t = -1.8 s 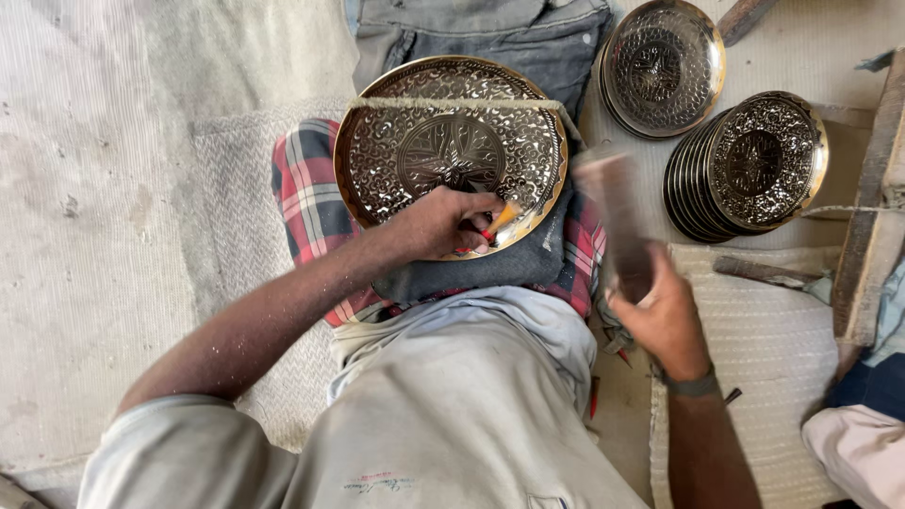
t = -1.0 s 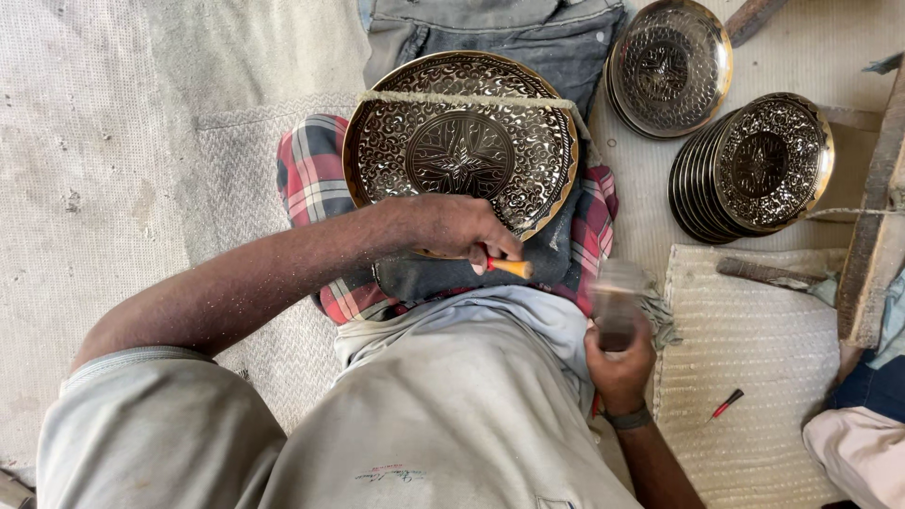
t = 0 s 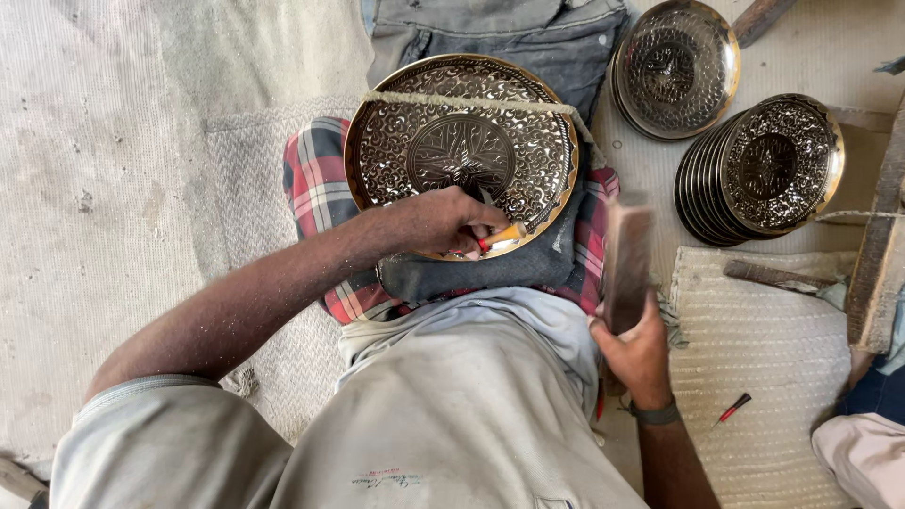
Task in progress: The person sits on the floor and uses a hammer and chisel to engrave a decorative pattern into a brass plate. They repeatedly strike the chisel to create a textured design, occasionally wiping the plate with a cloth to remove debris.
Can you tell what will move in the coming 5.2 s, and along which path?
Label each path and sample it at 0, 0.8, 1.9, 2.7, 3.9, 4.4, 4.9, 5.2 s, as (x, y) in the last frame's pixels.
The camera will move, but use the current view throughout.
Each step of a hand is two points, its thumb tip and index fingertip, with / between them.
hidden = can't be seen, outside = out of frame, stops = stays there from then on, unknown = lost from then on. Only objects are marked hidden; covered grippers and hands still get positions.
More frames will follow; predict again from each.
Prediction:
wooden bar mallet: (625, 276) (620, 250) (638, 214) (617, 239) (612, 241) (659, 246) (611, 258) (593, 250)
orange and red handled chisel: (495, 239) (488, 201) hidden hidden hidden (451, 233) (493, 234) (493, 233)
left hand: (474, 256)/(510, 227) (491, 227)/(488, 192) (391, 279)/(373, 217) (195, 389)/(166, 330) (294, 313)/(284, 254) (465, 252)/(466, 211) (493, 253)/(497, 214) (494, 254)/(497, 212)
right hand: (592, 315)/(619, 281) (591, 292)/(635, 247) (593, 252)/(619, 216) (589, 260)/(598, 227) (587, 258)/(596, 227) (606, 282)/(640, 250) (612, 299)/(632, 248) (605, 292)/(622, 233)

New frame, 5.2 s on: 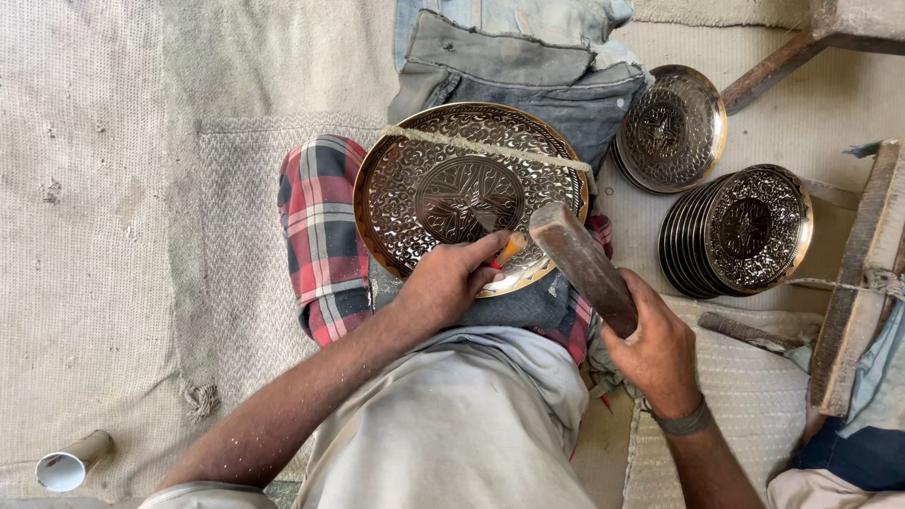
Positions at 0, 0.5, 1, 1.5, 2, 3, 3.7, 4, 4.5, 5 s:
wooden bar mallet: (594, 280) (665, 232) (620, 279) (630, 259) (670, 259) (648, 278) (583, 290) (603, 290) (578, 297) (568, 300)
orange and red handled chisel: (501, 256) (498, 248) (500, 256) (500, 251) (499, 252) (495, 258) (491, 261) (491, 260) (484, 265) (480, 265)
left hand: (500, 276)/(507, 236) (498, 273)/(499, 231) (496, 274)/(503, 236) (496, 274)/(502, 237) (495, 278)/(501, 240) (489, 279)/(497, 245) (482, 276)/(499, 241) (479, 277)/(496, 245) (474, 282)/(493, 250) (472, 278)/(493, 248)
right hand: (602, 321)/(623, 267) (628, 285)/(659, 233) (643, 317)/(640, 262) (632, 313)/(654, 258) (621, 305)/(650, 265) (603, 316)/(629, 281) (594, 337)/(614, 289) (585, 331)/(604, 288) (586, 344)/(607, 298) (586, 350)/(601, 303)

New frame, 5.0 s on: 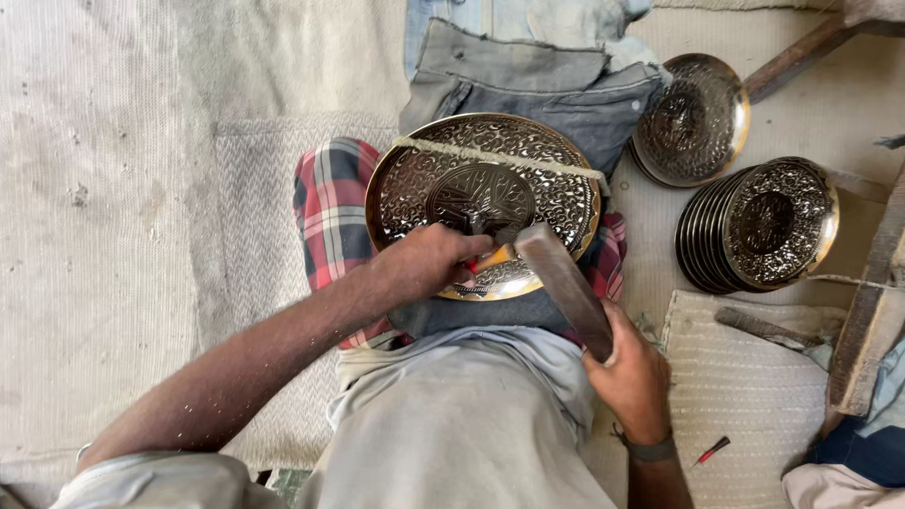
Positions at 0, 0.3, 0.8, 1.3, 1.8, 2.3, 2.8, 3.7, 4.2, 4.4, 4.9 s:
wooden bar mallet: (574, 297) (585, 303) (565, 300) (620, 223) (672, 226) (670, 340) (626, 347) (603, 316) (635, 293) (615, 299) (641, 165)
orange and red handled chisel: (484, 262) (482, 261) (479, 259) (458, 184) (536, 265) (540, 282) (527, 299) (524, 277) (525, 262) (521, 253) (512, 235)
large engraved brass plate: (482, 205) (482, 205) (482, 205) (489, 190) (490, 191) (490, 191) (490, 191) (490, 191) (490, 191) (490, 191) (494, 180)
left hand: (475, 275)/(497, 244) (470, 274)/(494, 246) (471, 272)/(494, 245) (461, 215)/(460, 172) (521, 287)/(553, 247) (524, 296)/(564, 273) (510, 307)/(554, 301) (504, 294)/(544, 268) (506, 281)/(538, 251) (504, 278)/(528, 243) (505, 266)/(522, 220)
right hand: (592, 349)/(608, 301) (583, 345)/(606, 301) (582, 353)/(601, 307) (569, 262)/(617, 229) (603, 272)/(656, 235) (616, 360)/(646, 345) (607, 369)/(644, 346) (607, 365)/(632, 328) (623, 339)/(649, 295) (626, 347)/(641, 299) (590, 210)/(640, 170)

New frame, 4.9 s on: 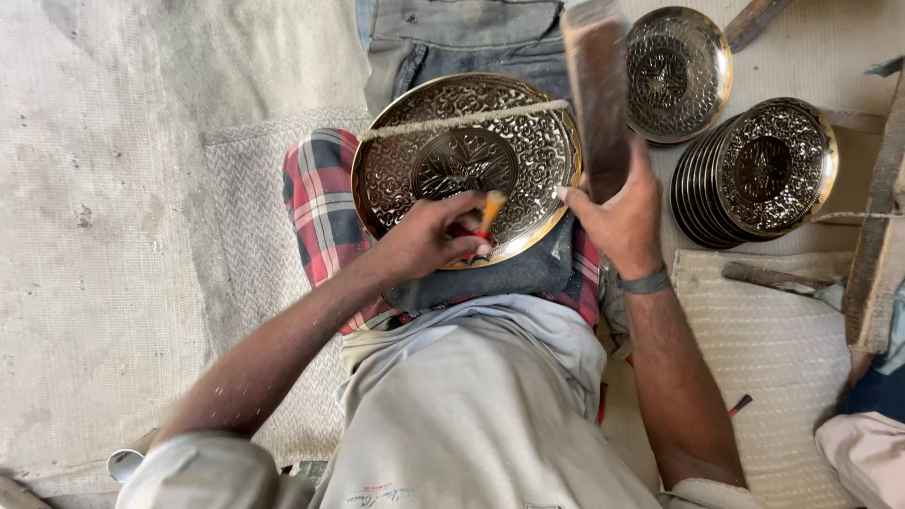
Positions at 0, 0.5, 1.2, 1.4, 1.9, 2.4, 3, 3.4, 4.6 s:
wooden bar mallet: (602, 134) (691, 293) (599, 327) (601, 321) (636, 306) (632, 268) (611, 250) (603, 128) (606, 322)
orange and red handled chisel: (488, 221) (526, 254) (522, 284) (519, 284) (514, 265) (507, 246) (491, 222) (472, 222) (526, 279)
left hand: (486, 251)/(497, 204) (514, 271)/(551, 238) (504, 289)/(546, 279) (503, 290)/(547, 279) (500, 283)/(538, 259) (495, 270)/(522, 228) (486, 244)/(496, 211) (478, 248)/(478, 204) (507, 289)/(552, 275)
right hand: (561, 186)/(602, 139) (618, 313)/(653, 291) (603, 357)/(633, 333) (600, 356)/(627, 330) (600, 340)/(633, 309) (612, 314)/(630, 272) (596, 297)/(619, 255) (563, 179)/(598, 132) (615, 349)/(646, 327)

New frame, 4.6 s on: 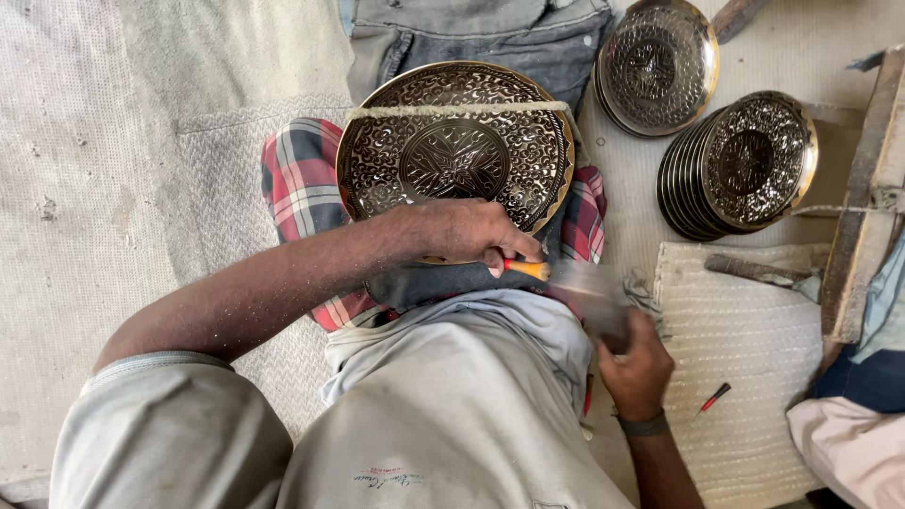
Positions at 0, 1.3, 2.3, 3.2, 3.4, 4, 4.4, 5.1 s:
wooden bar mallet: (597, 307) (627, 235) (623, 328) (576, 287) (581, 277) (574, 272) (613, 226) (629, 210)
orange and red handled chisel: (519, 266) (496, 228) (499, 274) (490, 250) (490, 242) (483, 235) (496, 205) (495, 206)
left hand: (500, 276)/(545, 261) (488, 254)/(507, 212) (478, 281)/(521, 273) (473, 266)/(508, 241) (471, 259)/(508, 233) (472, 253)/(491, 219) (498, 230)/(494, 187) (499, 226)/(487, 188)
right hand: (606, 333)/(636, 311) (613, 289)/(630, 242) (583, 341)/(615, 312) (580, 333)/(605, 291) (585, 322)/(609, 285) (589, 313)/(609, 267) (592, 273)/(632, 218) (641, 233)/(630, 177)

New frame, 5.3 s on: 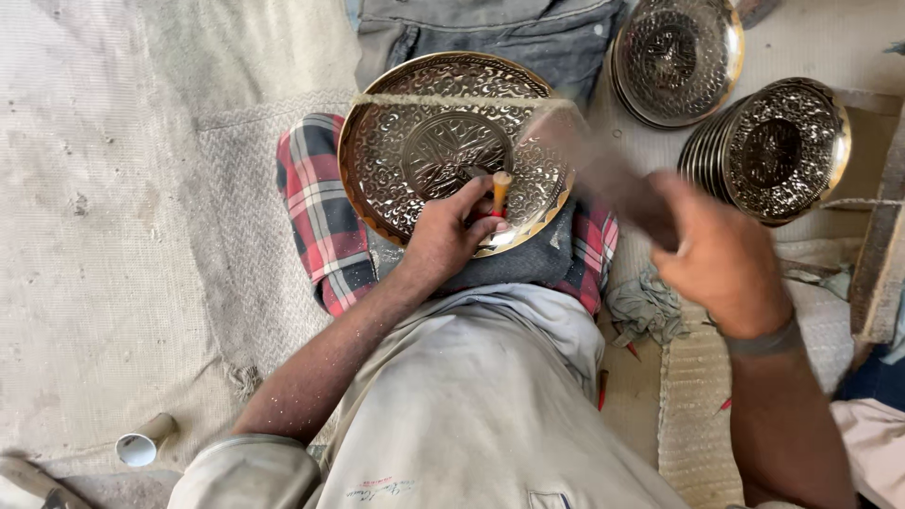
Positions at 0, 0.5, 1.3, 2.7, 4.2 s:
wooden bar mallet: (636, 201) (677, 172) (629, 204) (605, 225) (583, 250)
orange and red handled chisel: (499, 201) (500, 203) (496, 206) (486, 216) (484, 223)
left hand: (501, 228)/(491, 187) (499, 231)/(495, 185) (497, 236)/(488, 202) (489, 239)/(485, 207) (476, 243)/(491, 204)
right hand: (644, 228)/(656, 165) (644, 236)/(660, 186) (634, 250)/(649, 192) (611, 271)/(627, 214) (598, 287)/(621, 241)

